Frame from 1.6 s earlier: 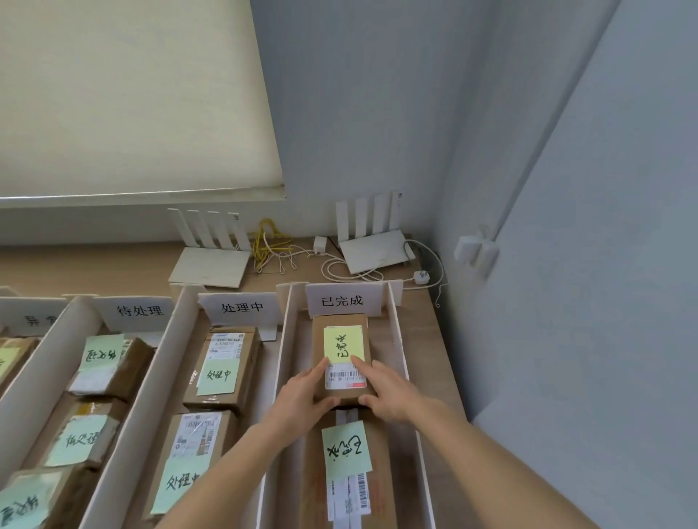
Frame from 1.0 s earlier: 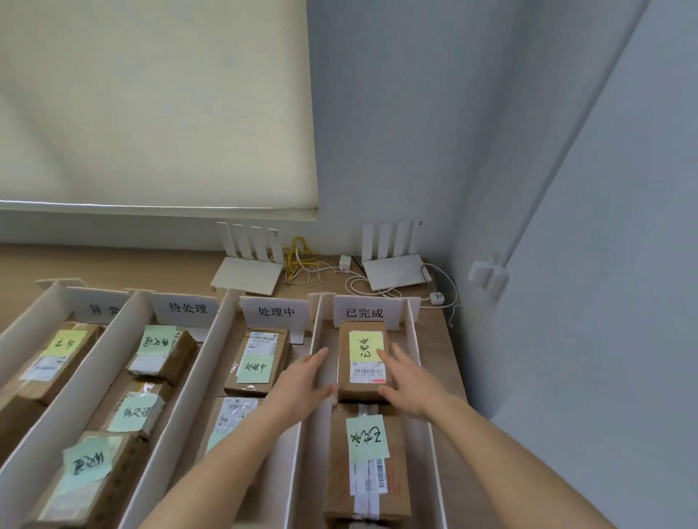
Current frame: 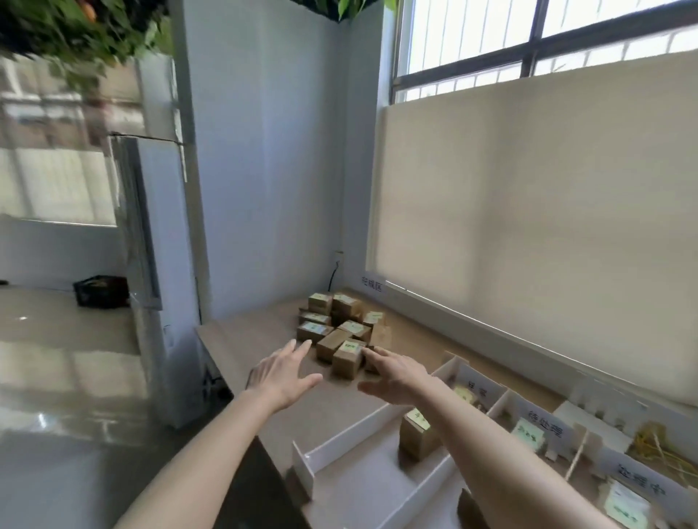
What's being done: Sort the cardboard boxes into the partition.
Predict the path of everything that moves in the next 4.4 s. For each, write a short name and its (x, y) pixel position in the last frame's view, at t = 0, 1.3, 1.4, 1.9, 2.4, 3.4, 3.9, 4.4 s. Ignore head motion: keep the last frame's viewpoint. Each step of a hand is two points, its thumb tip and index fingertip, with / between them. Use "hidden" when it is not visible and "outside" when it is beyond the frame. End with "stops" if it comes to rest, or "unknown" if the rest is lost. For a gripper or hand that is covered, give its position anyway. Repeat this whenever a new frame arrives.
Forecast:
left hand: (322, 372)/(309, 335) (220, 279)/(220, 265) (220, 271)/(221, 258) (234, 265)/(238, 256) (273, 268)/(279, 261) (299, 321)/(308, 317) (295, 332)/(306, 325) (293, 338)/(306, 330)
right hand: (356, 383)/(361, 345) (251, 285)/(259, 271) (250, 278)/(258, 266) (263, 273)/(272, 262) (289, 276)/(300, 269) (299, 329)/(311, 326) (292, 333)/(311, 328) (295, 342)/(309, 332)

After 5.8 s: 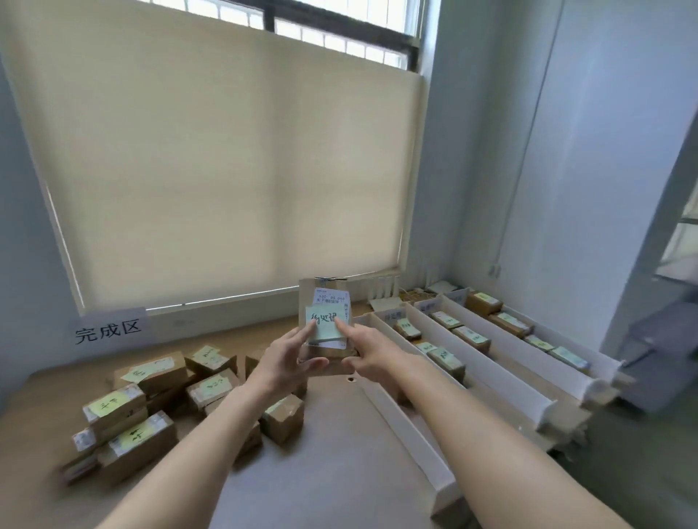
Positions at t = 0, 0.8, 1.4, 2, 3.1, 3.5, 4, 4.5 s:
cardboard box with green 待处理 note: (326, 320) (643, 321) (624, 330) (539, 310) (487, 399) (477, 398) (474, 396) (482, 389)
left hand: (323, 362)/(313, 318) (674, 360)/(648, 312) (648, 352)/(626, 320) (565, 324)/(544, 303) (513, 408)/(487, 392) (503, 409)/(478, 392) (498, 407)/(475, 389) (499, 389)/(479, 373)
right hand: (345, 361)/(339, 312) outside/(679, 317) (662, 362)/(646, 324) (573, 326)/(554, 301) (518, 405)/(496, 389) (506, 405)/(487, 389) (504, 403)/(485, 386) (507, 390)/(490, 378)

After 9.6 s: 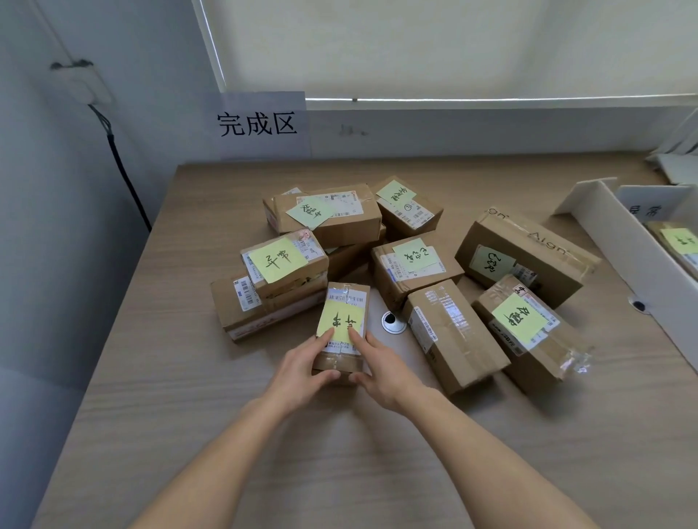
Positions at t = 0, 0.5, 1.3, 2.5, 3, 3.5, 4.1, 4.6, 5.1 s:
cardboard box with yellow 异常 note: (342, 329) (412, 292) hidden hidden hidden outside outside outside outside
left hand: (337, 374)/(332, 328) (414, 354)/(405, 288) unknown
right hand: (353, 374)/(351, 325) (442, 358)/(434, 292) unknown

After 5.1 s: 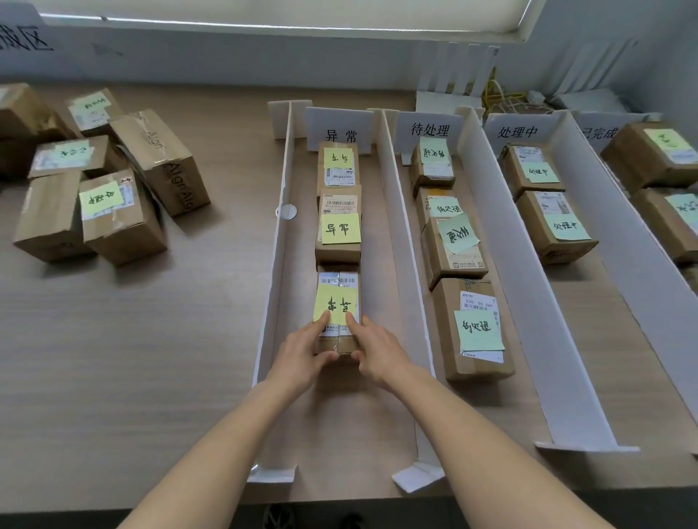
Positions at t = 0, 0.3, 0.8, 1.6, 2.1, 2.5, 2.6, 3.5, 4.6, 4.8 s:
left hand: (336, 355)/(327, 311) (337, 351)/(326, 308) (251, 249)/(227, 196) outside outside (58, 232)/(42, 197) (77, 232)/(60, 200) (84, 226)/(64, 196) unknown
right hand: (356, 350)/(349, 310) (356, 351)/(348, 310) (325, 252)/(313, 200) outside outside (94, 223)/(92, 189) (103, 224)/(106, 191) (109, 227)/(105, 190) unknown

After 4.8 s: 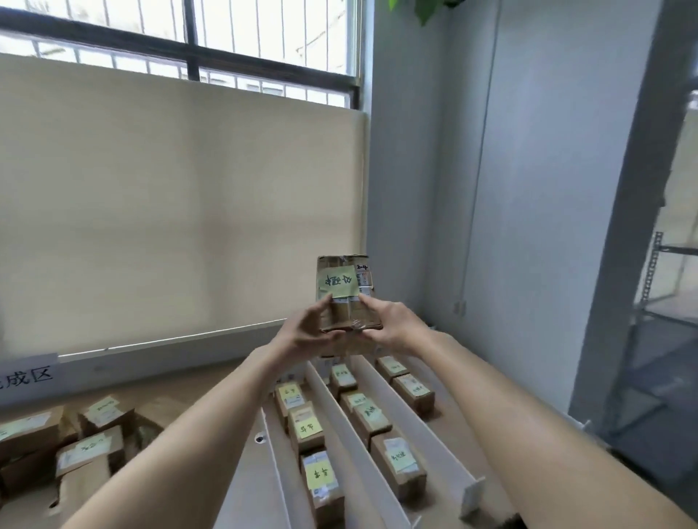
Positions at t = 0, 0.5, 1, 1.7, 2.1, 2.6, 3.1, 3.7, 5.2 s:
taped cardboard box with yellow 处理中 note: (348, 294) (521, 305) (540, 326) (471, 366) (447, 418) (440, 435) (434, 430) (434, 427) hidden
left hand: (342, 336)/(327, 294) (552, 344)/(528, 308) (567, 355)/(542, 322) (495, 371)/(471, 354) (472, 421)/(448, 404) (465, 437)/(441, 419) (458, 432)/(436, 416) (460, 429)/(437, 413) (174, 464)/(104, 445)
right hand: (362, 334)/(360, 292) (566, 342)/(552, 300) (577, 354)/(566, 321) (498, 373)/(487, 351) (480, 418)/(466, 400) (471, 432)/(457, 416) (464, 427)/(450, 412) (464, 424)/(451, 410) (253, 404)/(221, 380)

